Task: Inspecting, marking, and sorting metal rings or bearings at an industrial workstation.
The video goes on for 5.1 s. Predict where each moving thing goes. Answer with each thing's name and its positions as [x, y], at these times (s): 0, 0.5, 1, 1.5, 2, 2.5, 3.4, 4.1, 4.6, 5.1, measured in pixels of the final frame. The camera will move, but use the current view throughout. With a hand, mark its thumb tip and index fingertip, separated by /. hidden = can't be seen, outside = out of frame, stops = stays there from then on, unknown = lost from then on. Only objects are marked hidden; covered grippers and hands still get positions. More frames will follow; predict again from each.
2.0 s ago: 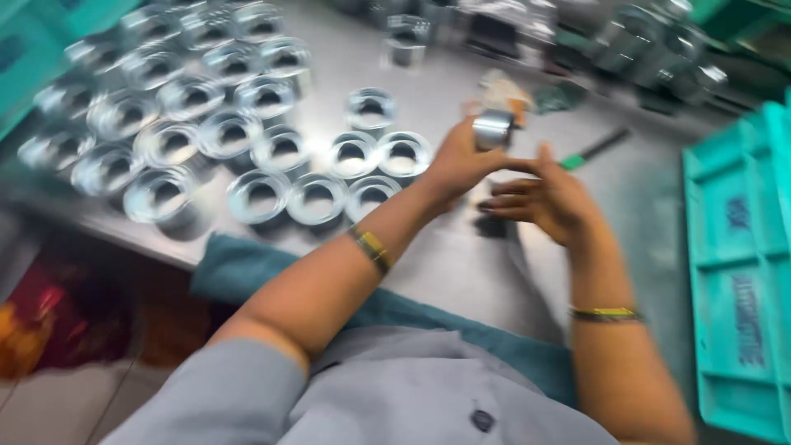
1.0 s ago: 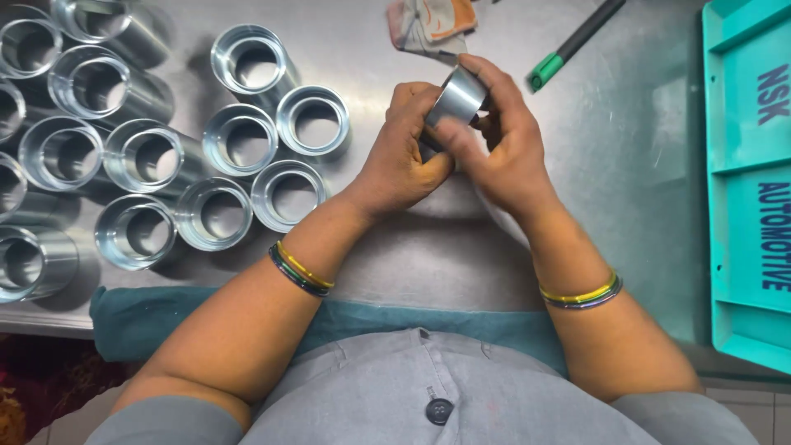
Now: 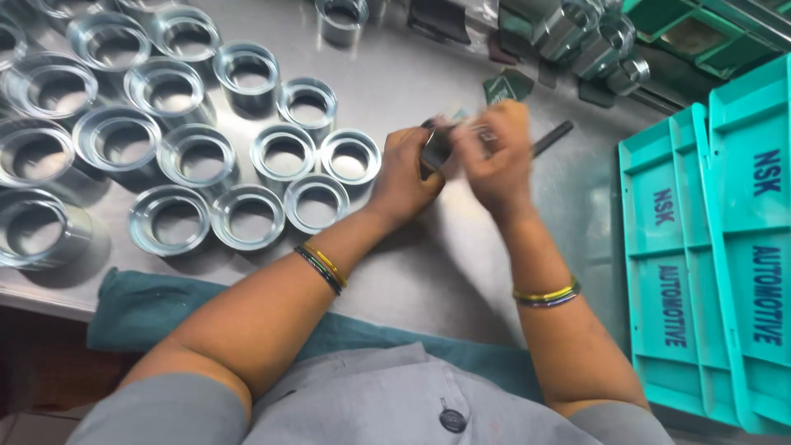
shiny metal ring: [436, 148] [455, 145] [482, 132] [479, 144] [472, 145] [490, 160] [612, 192] stops
shiny metal ring: [350, 158] [350, 158] [350, 158] [350, 158] [350, 158] [350, 158] [454, 125] [500, 156] [498, 154] [460, 175]
black marker pen: [546, 141] [546, 141] [546, 141] [546, 141] [546, 141] [546, 141] [540, 79] [654, 140] stops
green marker cap: [548, 131] [548, 131] [548, 131] [548, 131] [548, 131] [548, 131] [488, 98] [552, 186] stops
crumpled white and orange rag: [476, 130] [457, 102] [473, 64] stops
left hand: [443, 165]/[436, 119] [456, 172]/[463, 123] [457, 180]/[475, 125] [450, 184]/[459, 130] [456, 182]/[465, 149] [449, 122]/[438, 125] [439, 155]/[430, 137] [453, 193]/[474, 151] [453, 195]/[470, 145] [434, 125]/[439, 144]
right hand: [455, 118]/[462, 115] [461, 83]/[456, 84] [509, 126]/[467, 119] [474, 148]/[469, 121] [465, 146]/[468, 121] [501, 163]/[497, 166] [491, 101]/[500, 74] [500, 136]/[469, 137] [488, 144]/[473, 126] [480, 166]/[459, 175]

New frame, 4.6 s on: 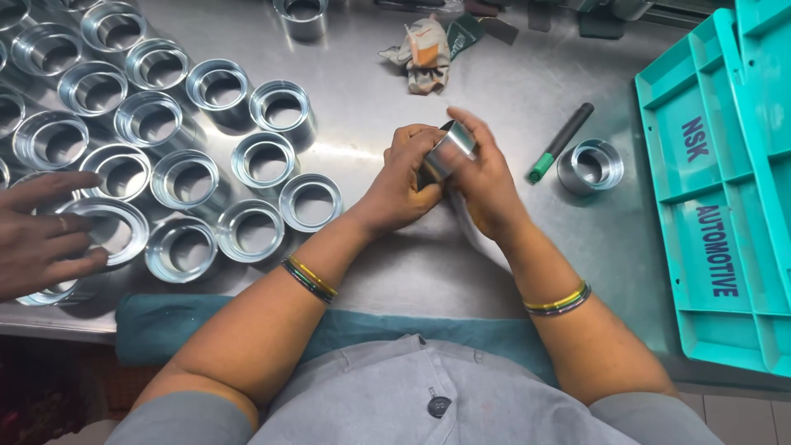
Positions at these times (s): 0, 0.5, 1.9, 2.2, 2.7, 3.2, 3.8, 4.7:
shiny metal ring: [450, 150] [421, 174] [542, 114] stops
shiny metal ring: [282, 110] [282, 110] [407, 114] [406, 119] [452, 135] [444, 131] [450, 134] [450, 134]
black marker pen: [560, 142] [560, 142] [561, 161] [464, 162] [476, 100] stops
left hand: [439, 190]/[448, 137] [407, 123]/[417, 141] [423, 137]/[420, 110] [427, 137]/[419, 118] [453, 161]/[451, 135] [464, 157]/[453, 136] [464, 166]/[449, 139] [469, 165]/[458, 136]
right hand: [456, 136]/[446, 117] [459, 157]/[440, 170] [495, 199]/[520, 192] [432, 213]/[436, 196] [457, 131]/[458, 109] [468, 131]/[468, 107] [469, 143]/[451, 114] [481, 119]/[468, 105]

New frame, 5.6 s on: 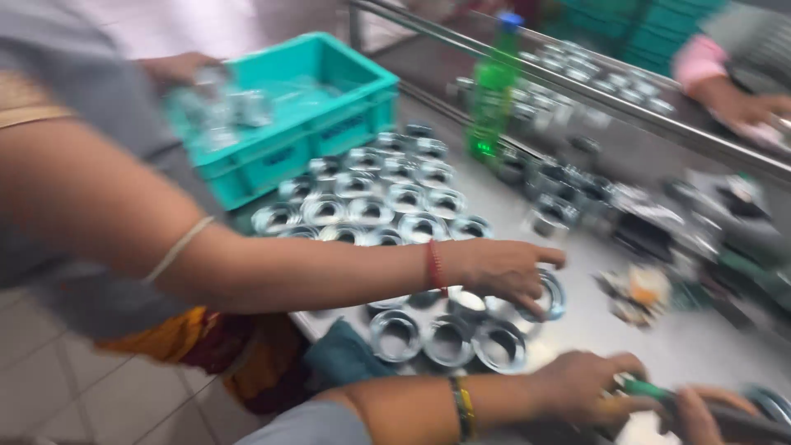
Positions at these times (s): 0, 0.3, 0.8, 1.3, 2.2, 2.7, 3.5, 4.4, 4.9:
shiny metal ring: outside outside [685, 419] [662, 403] outside outside outside outside outside
shiny metal ring: [541, 294] [541, 294] [541, 294] [541, 294] [541, 294] [541, 294] [541, 294] [585, 349] [693, 390]
black marker pen: [674, 399] outside outside outside outside [719, 361] [619, 301] [605, 298] [605, 298]
green marker cap: [639, 388] [662, 435] [625, 340] [616, 334] outside [633, 374] [635, 336] [624, 333] [624, 333]
left hand: [649, 417]/[641, 388] outside [619, 337]/[620, 372] [609, 338]/[608, 366] [687, 439]/[653, 441] [641, 357]/[633, 394] [653, 387]/[642, 329] [595, 390]/[588, 372] [668, 416]/[691, 377]
right hand: [704, 396]/[692, 397] [726, 432]/outside outside outside/[682, 432] outside outside/[668, 429] outside outside/[669, 430] [753, 442]/[673, 417]

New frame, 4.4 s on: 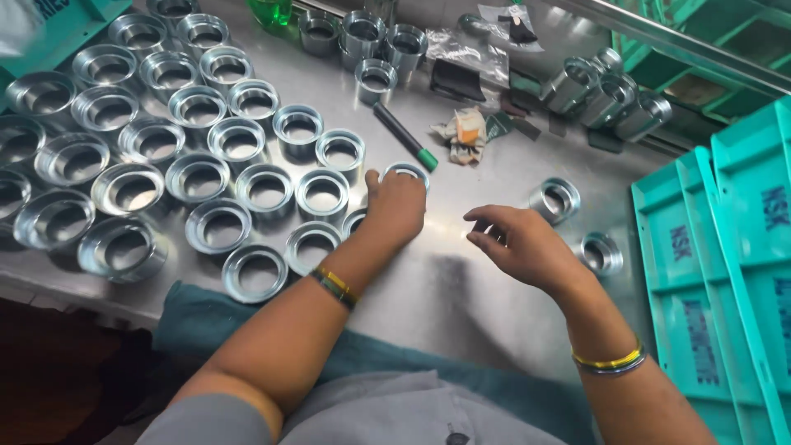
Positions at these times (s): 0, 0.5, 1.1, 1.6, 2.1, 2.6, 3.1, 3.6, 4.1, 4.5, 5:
shiny metal ring: [405, 182] [474, 175] [505, 195] [514, 197] [500, 216] [556, 206] [617, 174] stops
shiny metal ring: [340, 153] [340, 153] [340, 153] [340, 153] [340, 153] [377, 144] [460, 177] [478, 198] [477, 202] [470, 198] [463, 214]
left hand: [423, 212]/[415, 200] [468, 205]/[477, 168] [476, 229]/[489, 197] [478, 234]/[493, 196] [467, 179]/[470, 207] [419, 181]/[382, 134] [464, 203]/[453, 187] [458, 229]/[473, 200] [458, 233]/[473, 196] [464, 231]/[472, 206] [445, 175]/[424, 169]
right hand: [474, 233]/[471, 215] [517, 196]/[474, 204] [510, 201]/[488, 187] [522, 194]/[494, 186] [505, 203]/[487, 212] [522, 241]/[531, 217] [498, 205]/[520, 172] [497, 183]/[465, 180] [498, 188]/[465, 183] [478, 198]/[478, 172] [474, 209]/[473, 217]

